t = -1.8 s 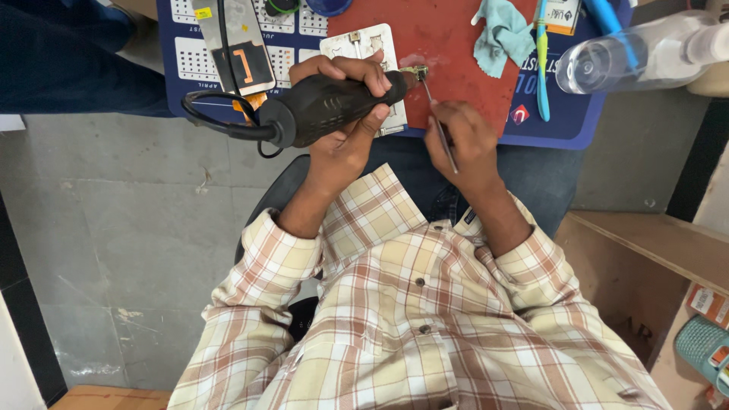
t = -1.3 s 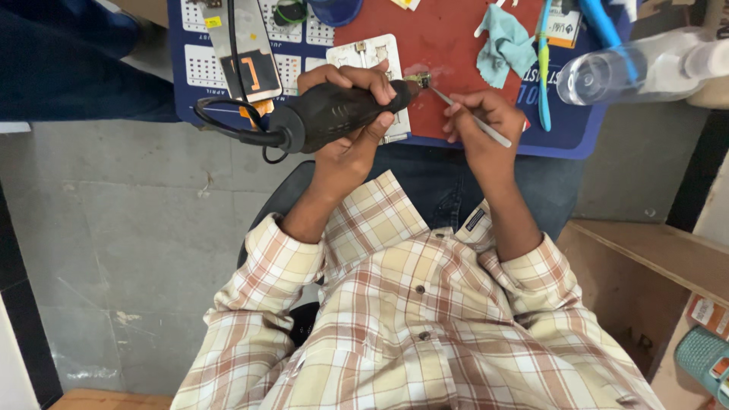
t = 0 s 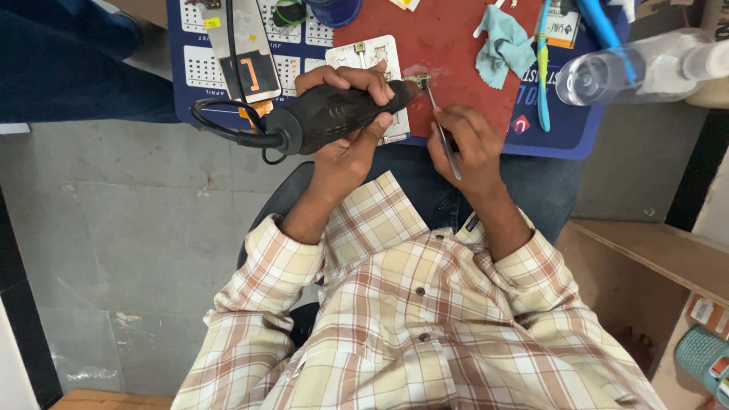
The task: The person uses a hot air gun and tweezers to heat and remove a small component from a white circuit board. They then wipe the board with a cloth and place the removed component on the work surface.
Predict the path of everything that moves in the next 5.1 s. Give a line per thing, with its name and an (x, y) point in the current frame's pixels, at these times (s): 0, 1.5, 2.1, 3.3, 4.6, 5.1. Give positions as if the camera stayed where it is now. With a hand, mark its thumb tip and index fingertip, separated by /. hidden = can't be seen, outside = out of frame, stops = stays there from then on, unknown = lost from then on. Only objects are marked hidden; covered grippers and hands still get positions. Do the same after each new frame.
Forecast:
black hot air gun: (334, 116) (370, 104) (365, 113) (358, 105) (399, 118) (386, 111)
metal tweezers: (443, 131) (423, 128) (453, 130) (469, 115) (419, 108) (422, 108)
left hand: (394, 112)/(347, 84) (428, 106)/(392, 70) (420, 109)/(381, 76) (413, 109)/(381, 75) (437, 118)/(396, 50) (436, 121)/(377, 42)
right hand: (437, 124)/(440, 112) (419, 136)/(421, 129) (443, 120)/(450, 118) (458, 104)/(455, 102) (418, 148)/(419, 128) (417, 146)/(421, 134)

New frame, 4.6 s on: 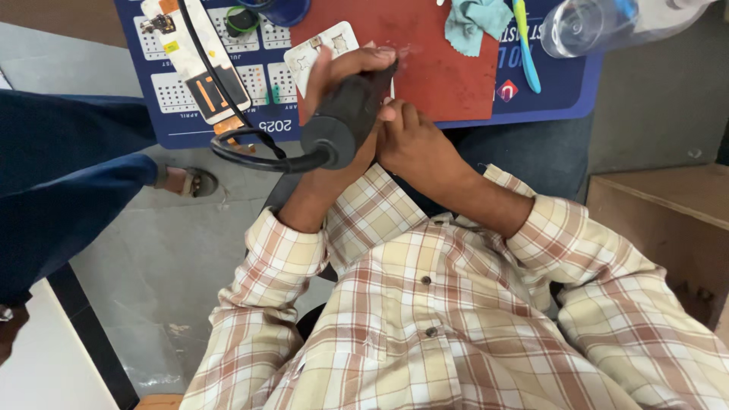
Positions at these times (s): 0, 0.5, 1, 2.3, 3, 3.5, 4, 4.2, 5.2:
black hot air gun: (349, 112) (331, 107) (339, 71) (320, 86) (328, 90) (335, 89) (342, 90) (349, 90) (339, 87)
metal tweezers: (392, 91) (394, 91) (397, 88) (408, 90) (406, 89) (408, 88) (407, 90) (405, 91) (400, 87)
left hand: (395, 103)/(323, 42) (389, 107)/(303, 38) (396, 81)/(364, 37) (377, 82)/(262, 12) (387, 88)/(316, 15) (394, 84)/(363, 40) (397, 89)/(276, 21) (403, 93)/(288, 19) (398, 85)/(339, 22)
right hand: (400, 133)/(395, 112) (396, 131)/(398, 117) (398, 137)/(401, 123) (411, 107)/(413, 115) (413, 109)/(417, 124) (413, 122)/(414, 125) (408, 130)/(409, 131) (408, 134)/(408, 132) (403, 136)/(404, 134)

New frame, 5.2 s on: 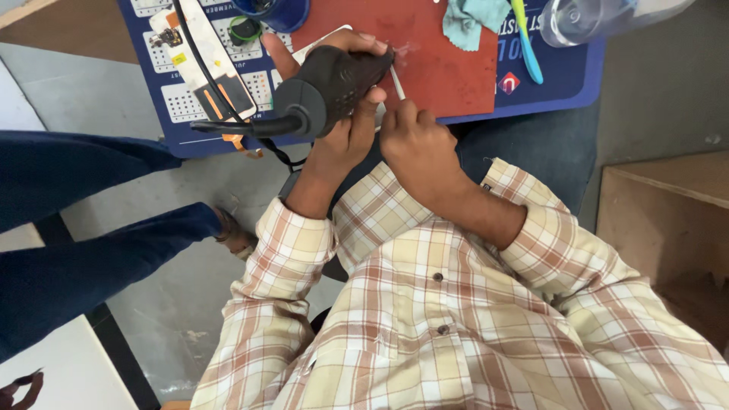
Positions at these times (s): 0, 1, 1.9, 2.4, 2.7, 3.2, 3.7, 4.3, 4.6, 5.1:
black hot air gun: (330, 89) (339, 82) (332, 84) (324, 51) (312, 57) (323, 75) (318, 81) (328, 88) stops
metal tweezers: (398, 87) (399, 82) (398, 85) (429, 53) (418, 61) (398, 74) (399, 79) (398, 81) (399, 82) (400, 87)
left hand: (388, 85)/(327, 26) (392, 82)/(274, 27) (390, 83)/(289, 18) (365, 69)/(369, 55) (386, 82)/(385, 65) (367, 90)/(361, 75) (368, 80)/(362, 58) (379, 82)/(265, 26) (379, 86)/(312, 37) (373, 89)/(348, 58)
right hand: (402, 135)/(403, 133) (400, 127)/(400, 123) (400, 129)/(400, 130) (412, 119)/(420, 107) (405, 124)/(416, 100) (397, 119)/(401, 118) (407, 105)/(402, 127) (409, 109)/(406, 125) (415, 108)/(413, 122) (419, 107)/(416, 124)

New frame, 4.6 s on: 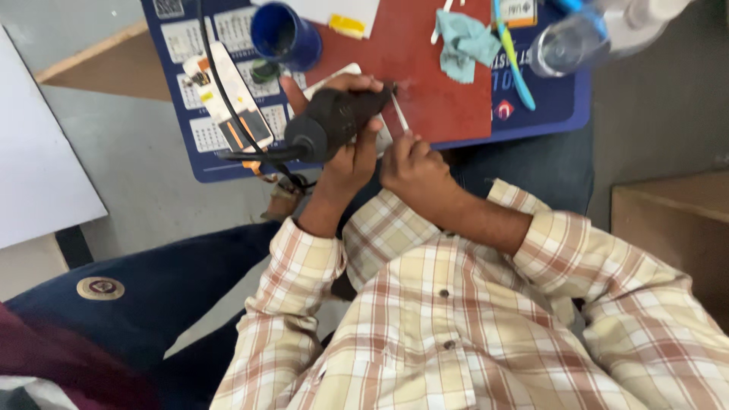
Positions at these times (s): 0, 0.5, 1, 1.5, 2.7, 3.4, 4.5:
black hot air gun: (333, 121) (335, 124) (332, 123) (330, 124) (324, 127) (316, 126) (315, 123)
left hand: (381, 120)/(323, 83) (376, 123)/(354, 98) (379, 124)/(361, 98) (380, 121)/(302, 74) (374, 125)/(325, 80) (366, 123)/(264, 88) (365, 121)/(263, 83)
right hand: (416, 138)/(415, 151) (421, 137)/(419, 153) (415, 138)/(415, 155) (415, 150)/(415, 139) (419, 149)/(420, 148) (413, 114)/(427, 132) (414, 120)/(428, 130)

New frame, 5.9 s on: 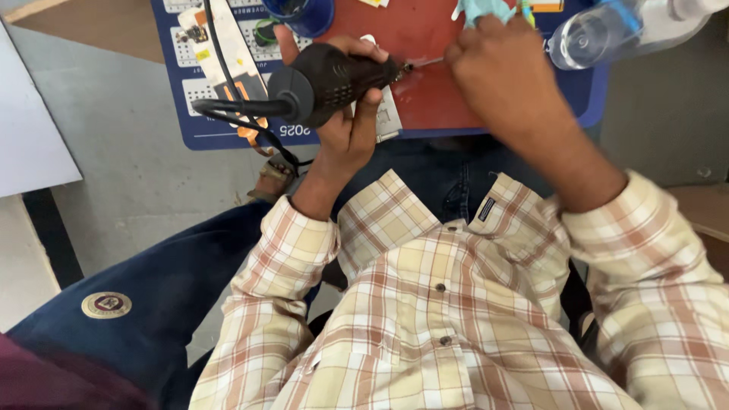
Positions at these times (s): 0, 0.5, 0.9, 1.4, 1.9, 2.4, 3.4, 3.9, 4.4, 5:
black hot air gun: (325, 83) (327, 90) (327, 86) (328, 87) (324, 94) (127, 205) hidden hidden outside outside
metal tweezers: (432, 61) (442, 76) (440, 78) (450, 91) (448, 79) (481, 68) (476, 99) stops
tiny black component: hidden (409, 80) (409, 80) (410, 83) (422, 63) (477, 8) (452, 78) (445, 71) (460, 62) (456, 59)
left hand: (380, 86)/(278, 30) (380, 89)/(280, 36) (380, 91)/(278, 35) (381, 90)/(279, 39) (379, 92)/(312, 41) (197, 191)/(67, 215) unknown
right hand: (465, 63)/(473, 63) (473, 71)/(478, 64) (469, 73)/(470, 71) (459, 99)/(471, 94) (463, 88)/(468, 82) (494, 87)/(485, 101) (489, 106)/(477, 120) (483, 101)/(471, 117) (492, 94)/(477, 112) (490, 95)/(477, 112)

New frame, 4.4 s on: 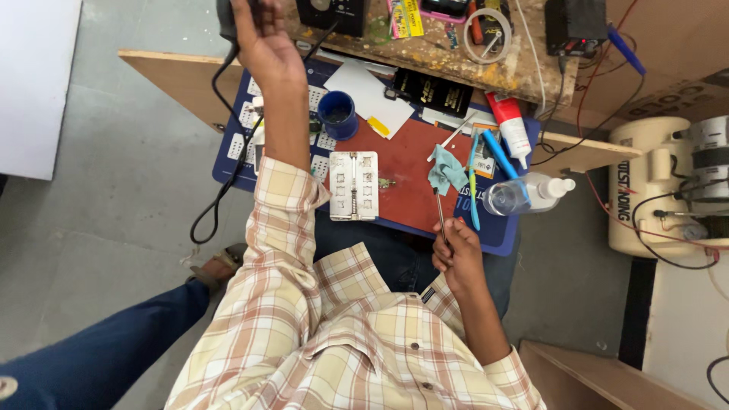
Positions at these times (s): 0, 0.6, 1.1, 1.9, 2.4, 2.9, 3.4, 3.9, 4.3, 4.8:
black hot air gun: (228, 16) (259, 14) hidden hidden hidden hidden hidden hidden hidden hidden
metal tweezers: (442, 218) (439, 217) (455, 220) (453, 199) (398, 205) (396, 203) (392, 201) (406, 190) (422, 188) (424, 188)
small green circuit board: (385, 183) (385, 183) (385, 183) (385, 183) (385, 183) (385, 183) (376, 188) (384, 159) (414, 149) (416, 150)
tiny black component: (437, 192) (434, 191) (451, 192) (402, 146) (378, 124) stops
left hand: (240, 5)/outside outside (276, 22)/(292, 31) (418, 196)/(409, 185) (357, 228)/(334, 192) (355, 225)/(345, 206) (341, 220)/(332, 209) (334, 217)/(323, 207) (350, 223)/(342, 215) (350, 220)/(341, 214)
right hand: (450, 221)/(438, 229) (448, 221)/(438, 230) (464, 223)/(456, 238) (453, 195)/(448, 216) (408, 212)/(412, 205) (404, 216)/(407, 211) (399, 211)/(405, 208) (416, 194)/(408, 203) (433, 194)/(423, 203) (434, 195)/(424, 202)

